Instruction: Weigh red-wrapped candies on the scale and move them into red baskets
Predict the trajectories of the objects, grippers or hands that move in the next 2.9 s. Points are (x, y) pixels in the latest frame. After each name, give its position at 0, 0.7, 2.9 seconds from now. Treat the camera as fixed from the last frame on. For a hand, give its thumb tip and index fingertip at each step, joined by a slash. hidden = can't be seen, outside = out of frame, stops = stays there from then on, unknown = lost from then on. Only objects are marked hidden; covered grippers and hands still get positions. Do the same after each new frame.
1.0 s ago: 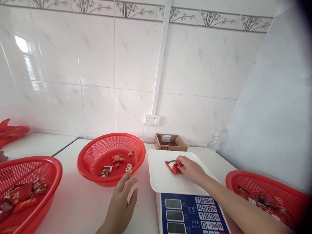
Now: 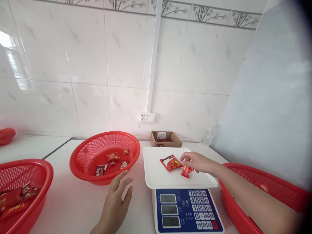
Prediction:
small red-orange candy: (186, 172) (181, 179) (181, 179)
left hand: (129, 187)/(133, 181) (130, 187)/(134, 182) (136, 194)/(136, 187)
right hand: (181, 162)/(181, 163) (182, 167)/(177, 166) (294, 209)/(293, 206)

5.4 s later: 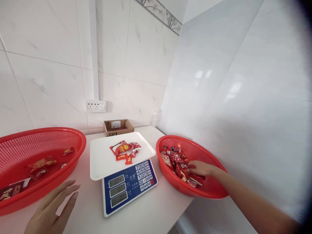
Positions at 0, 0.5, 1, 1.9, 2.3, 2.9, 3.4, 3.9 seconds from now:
red and white patterned candy: (135, 146) (135, 146) (135, 146) (135, 146) (136, 145) (145, 146) (137, 148) (134, 148)
red and gold candy: hidden (186, 162) (179, 144) (119, 154) stops
small dark red candy: (134, 153) (134, 153) (134, 153) (134, 153) (134, 153) (142, 156) hidden hidden
right hand: (189, 171)/(190, 171) (185, 161)/(189, 163) (174, 145)/(175, 147) (135, 145)/(132, 141) (137, 146)/(133, 141) (148, 144)/(143, 140) (139, 148)/(133, 144) (142, 147)/(134, 145)

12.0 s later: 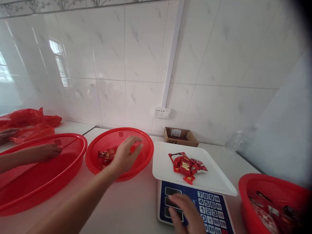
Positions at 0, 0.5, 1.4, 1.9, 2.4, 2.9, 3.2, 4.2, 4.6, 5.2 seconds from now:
large red packet with white patch: (178, 160) (179, 160) (152, 145) (131, 158) stops
small red candy with yellow lettering: hidden hidden (179, 169) (179, 169) (179, 169) (173, 160) (176, 164) (136, 155) stops
small red-orange candy: (189, 179) (189, 179) (189, 179) (189, 179) (189, 179) hidden hidden hidden (177, 165) (147, 148)
red and white patterned candy: (198, 165) (198, 165) (198, 165) (198, 165) (198, 165) hidden hidden (140, 153) (142, 149) (142, 149)
left hand: (139, 148)/(142, 145) (158, 209)/(162, 212) (156, 202)/(160, 207) (157, 205)/(161, 209) (158, 204)/(160, 211) (157, 204)/(160, 210) (158, 204)/(160, 211) (160, 208)/(163, 209) (159, 207)/(161, 212) (159, 205)/(162, 209)

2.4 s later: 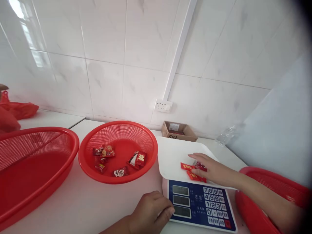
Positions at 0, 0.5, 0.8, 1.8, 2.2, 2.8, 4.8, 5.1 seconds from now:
small red candy with yellow lettering: (187, 166) (180, 157) (183, 162) (138, 153) (138, 153) (138, 153) hidden hidden
small red-orange candy: (194, 175) hidden hidden hidden (181, 161) (151, 145) hidden hidden
red and white patterned candy: (200, 166) hidden hidden (144, 151) (146, 146) stops
left hand: (171, 208)/(173, 215) (170, 207)/(172, 213) (171, 207)/(172, 213) (172, 210)/(172, 209) (171, 209)/(172, 213) (170, 207)/(171, 209) (155, 177)/(150, 168) (156, 177)/(150, 167)
right hand: (189, 168)/(187, 155) (181, 160)/(178, 156) (181, 155)/(187, 162) (141, 146)/(139, 146) (181, 163)/(177, 154) (157, 145)/(147, 144) unknown

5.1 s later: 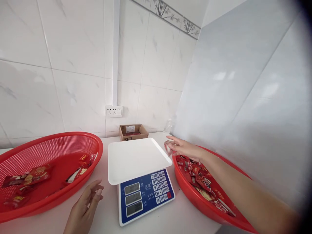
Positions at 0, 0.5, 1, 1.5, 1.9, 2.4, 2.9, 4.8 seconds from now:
beige and white candy: (169, 147) (144, 151) stops
red packet with round gold emblem: hidden hidden (189, 157) (154, 155) (134, 154) (133, 162) (131, 156) (131, 155)
small red candy with white edge: hidden hidden hidden (155, 143) (150, 149) (142, 160) stops
right hand: (169, 143)/(167, 137) (183, 166)/(180, 157) (189, 154)/(189, 156) (156, 147)/(154, 147) (136, 153)/(132, 151) (149, 162)/(141, 153) (138, 160)/(134, 154) unknown

